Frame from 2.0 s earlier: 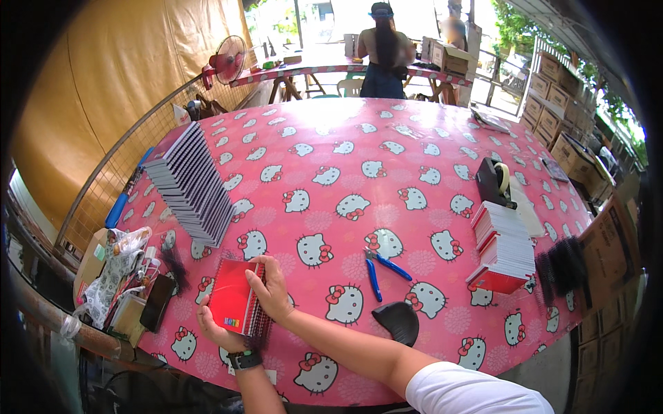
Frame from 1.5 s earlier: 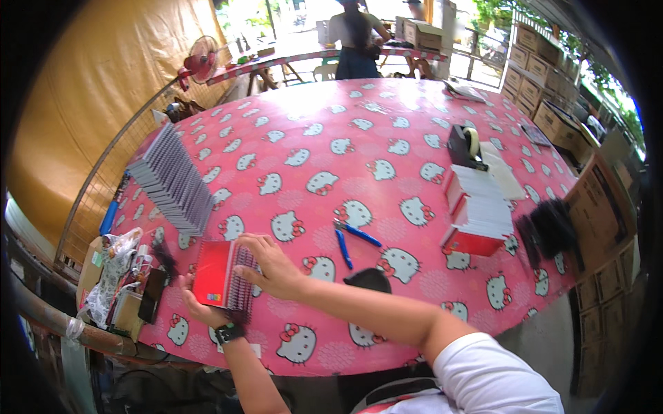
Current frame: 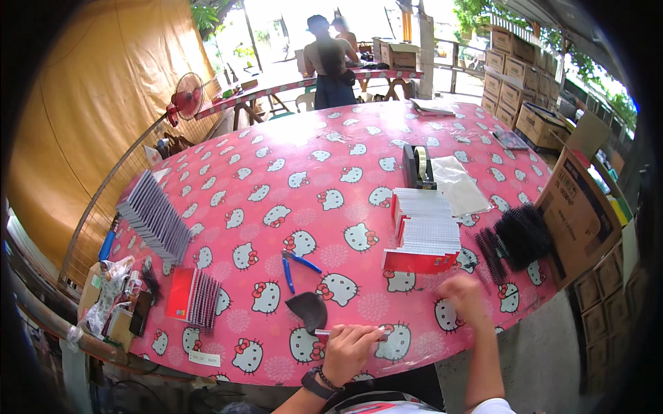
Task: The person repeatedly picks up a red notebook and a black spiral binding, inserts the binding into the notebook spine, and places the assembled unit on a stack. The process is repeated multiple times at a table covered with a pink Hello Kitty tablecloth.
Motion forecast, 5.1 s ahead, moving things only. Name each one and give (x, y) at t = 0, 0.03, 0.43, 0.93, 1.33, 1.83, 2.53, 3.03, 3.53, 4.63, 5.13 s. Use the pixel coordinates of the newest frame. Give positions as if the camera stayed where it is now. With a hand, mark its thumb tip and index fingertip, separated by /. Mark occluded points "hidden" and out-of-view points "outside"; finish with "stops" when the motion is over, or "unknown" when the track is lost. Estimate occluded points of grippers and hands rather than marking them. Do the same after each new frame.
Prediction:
black rubber pad: (309, 308) (309, 308) (309, 308) (309, 308) (309, 308) (305, 305) (416, 316) (395, 338) (385, 331) (397, 319) (390, 324)
black spiral binding: hidden hidden (487, 240) (404, 314) (392, 323) (399, 333) (409, 345) (413, 348) (411, 349) (406, 341) (411, 342)
left hand: (373, 342)/(381, 330) (373, 340)/(382, 329) (363, 335)/(377, 322) (371, 326)/(372, 318) (375, 332)/(374, 321) (383, 339)/(381, 329) (383, 346)/(381, 335) (369, 344)/(362, 335) (368, 347)/(362, 338) (362, 337)/(338, 321) (363, 337)/(340, 319)
right hand: (442, 295)/(443, 290) (456, 279)/(459, 276) (490, 246)/(490, 239) (398, 320)/(395, 311) (393, 326)/(385, 317) (319, 304)/(311, 279) (418, 338)/(418, 306) (402, 343)/(387, 330) (392, 334)/(382, 329) (408, 329)/(394, 322) (410, 329)/(391, 325)

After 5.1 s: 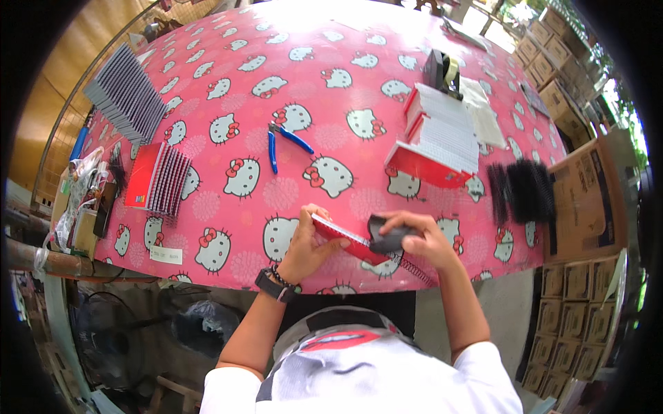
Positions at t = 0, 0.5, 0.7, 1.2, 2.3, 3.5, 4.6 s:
black rubber pad: (386, 236) (386, 231) (377, 232) (369, 221) (363, 194) stops
red notebook: (347, 239) (348, 238) (343, 237) (344, 236) (353, 236) (354, 241) (276, 222)
black spiral binding: (404, 264) (390, 254) (382, 260) (363, 245) (351, 212) (358, 225) (284, 208)
left hand: (347, 245)/(324, 219) (348, 243)/(325, 217) (346, 244)/(324, 217) (346, 247)/(327, 223) (341, 218)/(331, 207) (356, 225)/(354, 214) (236, 188)/(239, 185)
right hand: (413, 249)/(385, 237) (400, 239)/(383, 231) (390, 237)/(379, 228) (378, 231)/(372, 224) (357, 216)/(360, 189) (340, 258)/(346, 203) (348, 230)/(365, 185)

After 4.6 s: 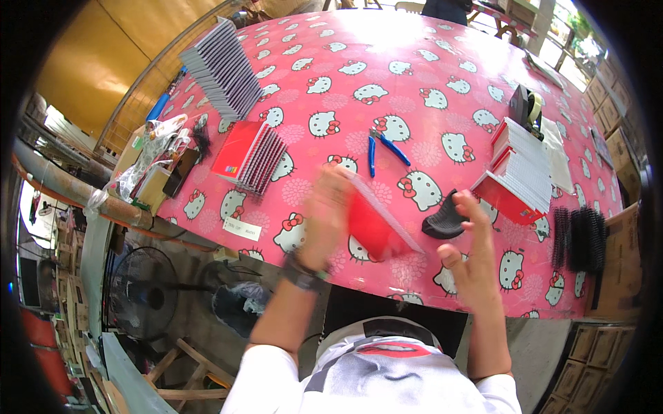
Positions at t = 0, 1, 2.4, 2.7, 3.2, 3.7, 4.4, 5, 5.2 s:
red notebook: (375, 220) (244, 138) (244, 147) stops
red notebook: (502, 201) (500, 191) (491, 215) (490, 213) (494, 207) (493, 222) (497, 222) (508, 215) (503, 213)
bunch of red notebooks: hidden (522, 176) (511, 205) (512, 200) (517, 208) (518, 213) (539, 202) (512, 196) (508, 193)
left hand: (343, 181)/(343, 179) (260, 152)/(237, 107) (477, 212)/(479, 196) (477, 209)/(480, 194) (483, 206)/(497, 202) (481, 207)/(496, 207) (490, 219)/(496, 205) (485, 215)/(494, 162) (488, 213)/(481, 156)
right hand: (438, 242)/(460, 204) (513, 193)/(518, 183) (515, 223)/(529, 206) (515, 220)/(527, 205) (514, 230)/(522, 212) (524, 219)/(523, 214) (543, 211)/(546, 206) (531, 225)/(546, 212) (506, 217)/(532, 200)

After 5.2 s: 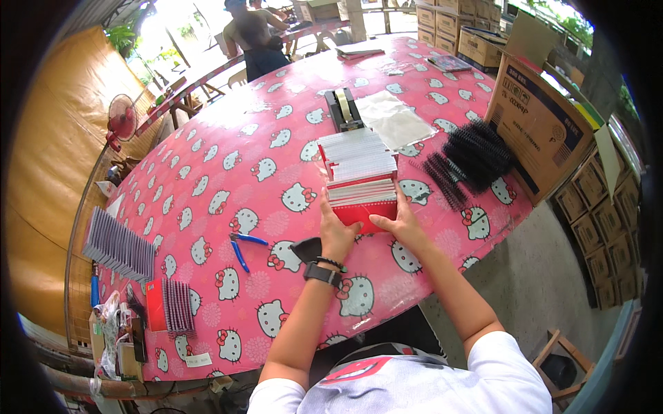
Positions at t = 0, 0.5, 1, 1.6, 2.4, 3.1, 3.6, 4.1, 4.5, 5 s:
black rubber pad: (307, 249) (307, 249) (307, 249) (307, 249) (307, 249) (307, 249) (307, 249) (307, 249) (312, 263) (343, 285)
red notebook: (365, 217) (348, 215) (332, 279) (317, 299) (307, 304) (310, 305) (308, 305) (303, 313) (300, 306) (315, 314)
black spiral binding: hidden hidden hidden hidden (345, 275) (348, 281) (350, 294) (354, 300) (359, 300) (364, 300)
left hand: (359, 224)/(317, 189) (342, 219)/(309, 190) (324, 292)/(306, 264) (303, 307)/(294, 300) (297, 311)/(281, 305) (325, 302)/(323, 295) (326, 304)/(324, 296) (350, 309)/(342, 297) (349, 307)/(340, 300) (328, 314)/(314, 309)
right hand: (369, 218)/(390, 179) (368, 215)/(361, 184) (352, 271)/(350, 258) (373, 221)/(373, 217) (347, 284)/(340, 268) (356, 281)/(347, 273) (361, 295)/(349, 288) (353, 282)/(336, 266) (342, 275)/(309, 252) (365, 278)/(348, 283)

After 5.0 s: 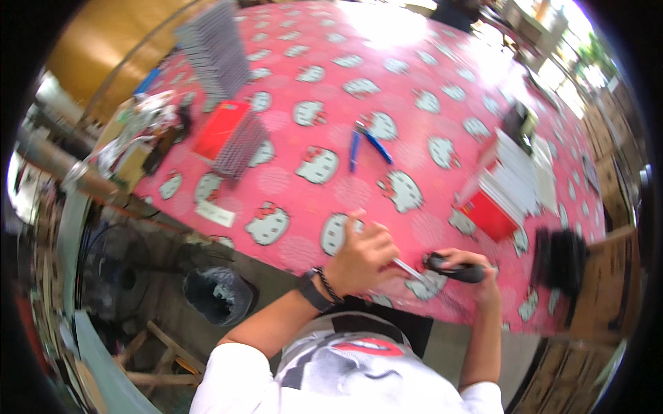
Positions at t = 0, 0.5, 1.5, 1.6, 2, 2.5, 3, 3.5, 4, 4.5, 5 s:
black rubber pad: (454, 268) (432, 278) (426, 255) (425, 262) (414, 239) (434, 213) (434, 213) (434, 213) (418, 222) (401, 195) (401, 195)
red notebook: (388, 263) (383, 257) (384, 260) (384, 256) (387, 255) (410, 249) (401, 259) (377, 238) (218, 127) stops
black spiral binding: (440, 290) (443, 299) (428, 289) (432, 292) (415, 273) (410, 247) (400, 245) (379, 235) (238, 133) (235, 126) hidden
left hand: (398, 273)/(394, 259) (396, 273)/(392, 255) (387, 269)/(375, 246) (389, 268)/(376, 245) (395, 269)/(378, 241) (409, 259)/(398, 233) (401, 251)/(395, 241) (382, 237)/(374, 224) (201, 142)/(182, 137) (232, 152)/(207, 105) (402, 226)/(401, 170)
right hand: (472, 279)/(440, 264) (432, 282)/(427, 261) (445, 280)/(417, 261) (440, 275)/(415, 257) (418, 257)/(406, 241) (400, 259)/(408, 233) (399, 253)/(413, 241) (381, 248)/(391, 225) (405, 210)/(414, 186) (483, 224)/(494, 205) (504, 220)/(509, 216)

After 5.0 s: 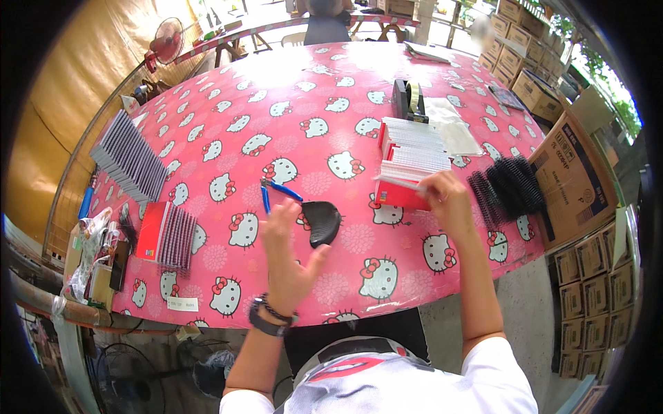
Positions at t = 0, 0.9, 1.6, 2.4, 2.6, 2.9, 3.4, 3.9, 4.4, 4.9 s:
black rubber pad: (321, 221) (321, 221) (321, 221) (321, 221) (321, 221) (312, 231) (362, 238) (375, 274) (386, 234) (387, 234)
red notebook: (404, 195) (349, 271) (330, 265) (323, 272) (323, 273) (315, 274) (320, 273) (323, 277) (330, 277) (326, 280)
black spiral binding: hidden hidden (481, 198) (367, 272) (390, 274) (388, 280) (389, 275) (389, 287) (390, 281) (371, 289)
left hand: (326, 248)/(295, 206) (341, 279)/(360, 261) (334, 274)/(344, 259) (358, 279)/(354, 265) (361, 285)/(357, 273) (355, 283)/(352, 275) (351, 286)/(344, 275) (351, 288)/(343, 280) (357, 290)/(356, 279) (357, 291)/(356, 279)
right hand: (423, 192)/(424, 186) (475, 184)/(480, 182) (488, 179)/(488, 169) (370, 271)/(360, 256) (360, 254)/(346, 231) (329, 246)/(310, 222) (366, 254)/(357, 235) (391, 280)/(363, 270) (385, 258)/(386, 229) (376, 290)/(377, 284)

